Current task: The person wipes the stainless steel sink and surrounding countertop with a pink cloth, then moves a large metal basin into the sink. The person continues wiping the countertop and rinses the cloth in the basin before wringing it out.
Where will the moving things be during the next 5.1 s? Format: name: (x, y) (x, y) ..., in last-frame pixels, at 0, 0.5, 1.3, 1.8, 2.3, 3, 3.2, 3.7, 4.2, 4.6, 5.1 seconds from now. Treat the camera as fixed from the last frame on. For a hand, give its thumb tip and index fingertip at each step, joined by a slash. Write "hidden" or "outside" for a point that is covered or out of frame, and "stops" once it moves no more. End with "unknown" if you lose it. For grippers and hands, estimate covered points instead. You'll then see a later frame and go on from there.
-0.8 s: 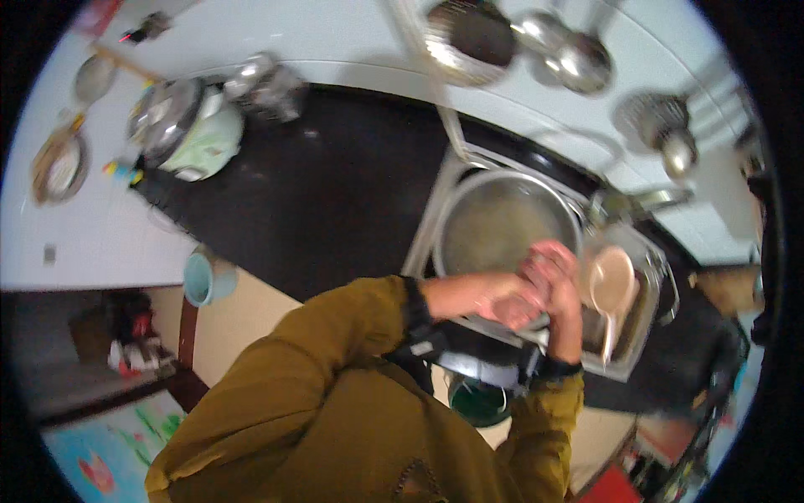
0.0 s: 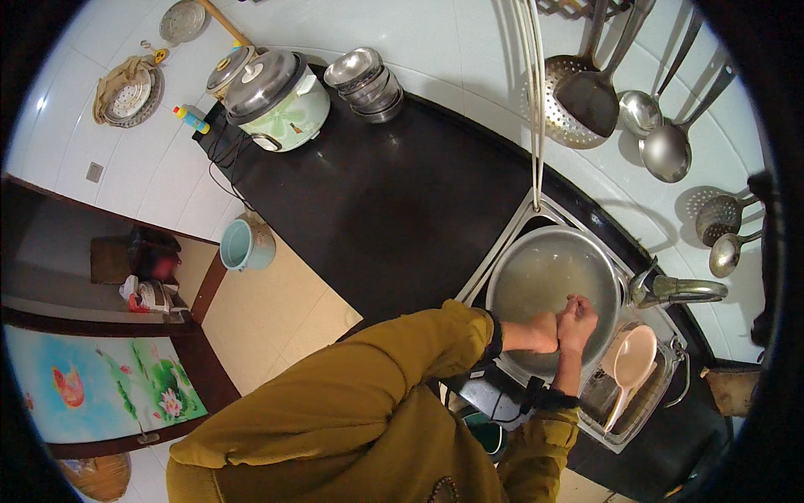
pink cloth: (568, 312) (555, 323) (424, 254) (347, 207) (327, 223) (321, 161) (340, 191) (408, 247) (454, 201) (468, 187) (425, 245)
left hand: (552, 344)/(550, 338) (555, 338)/(554, 334) (402, 237)/(422, 229) (303, 171)/(328, 167) (323, 212)/(341, 210) (277, 119)/(286, 93) (284, 178)/(296, 162) (378, 272)/(394, 247) (437, 214)/(448, 187) (455, 195)/(465, 171) (401, 266)/(417, 241)
right hand: (574, 299)/(570, 299) (569, 304)/(568, 306) (447, 298)/(462, 259) (412, 254)/(406, 255) (349, 212)/(343, 215) (434, 143)/(447, 132) (416, 258)/(429, 247) (393, 277)/(408, 251) (450, 210)/(466, 186) (470, 192)/(484, 169) (422, 265)/(442, 242)

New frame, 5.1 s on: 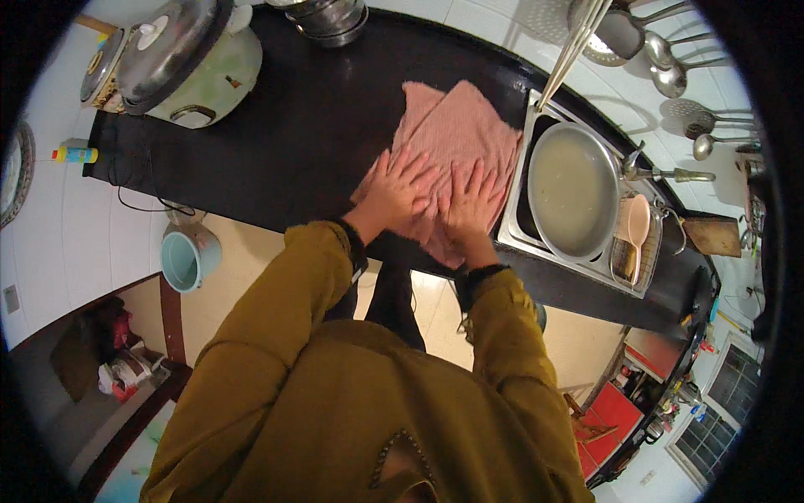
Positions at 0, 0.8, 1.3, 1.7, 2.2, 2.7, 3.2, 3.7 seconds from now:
pink cloth: (442, 170) (443, 147) (418, 80) (396, 107) (342, 173) (322, 130) (318, 99) (325, 162)
left hand: (425, 200)/(437, 168) (425, 162)/(438, 131) (404, 94)/(408, 65) (374, 137)/(378, 105) (316, 220)/(320, 184) (308, 155)/(306, 118) (307, 113)/(304, 82) (308, 209)/(305, 169)
right hand: (442, 191)/(456, 162) (438, 157)/(453, 130) (420, 85)/(429, 62) (391, 126)/(399, 98) (332, 212)/(340, 179) (313, 144)/(318, 115) (313, 107)/(317, 80) (320, 197)/(323, 166)

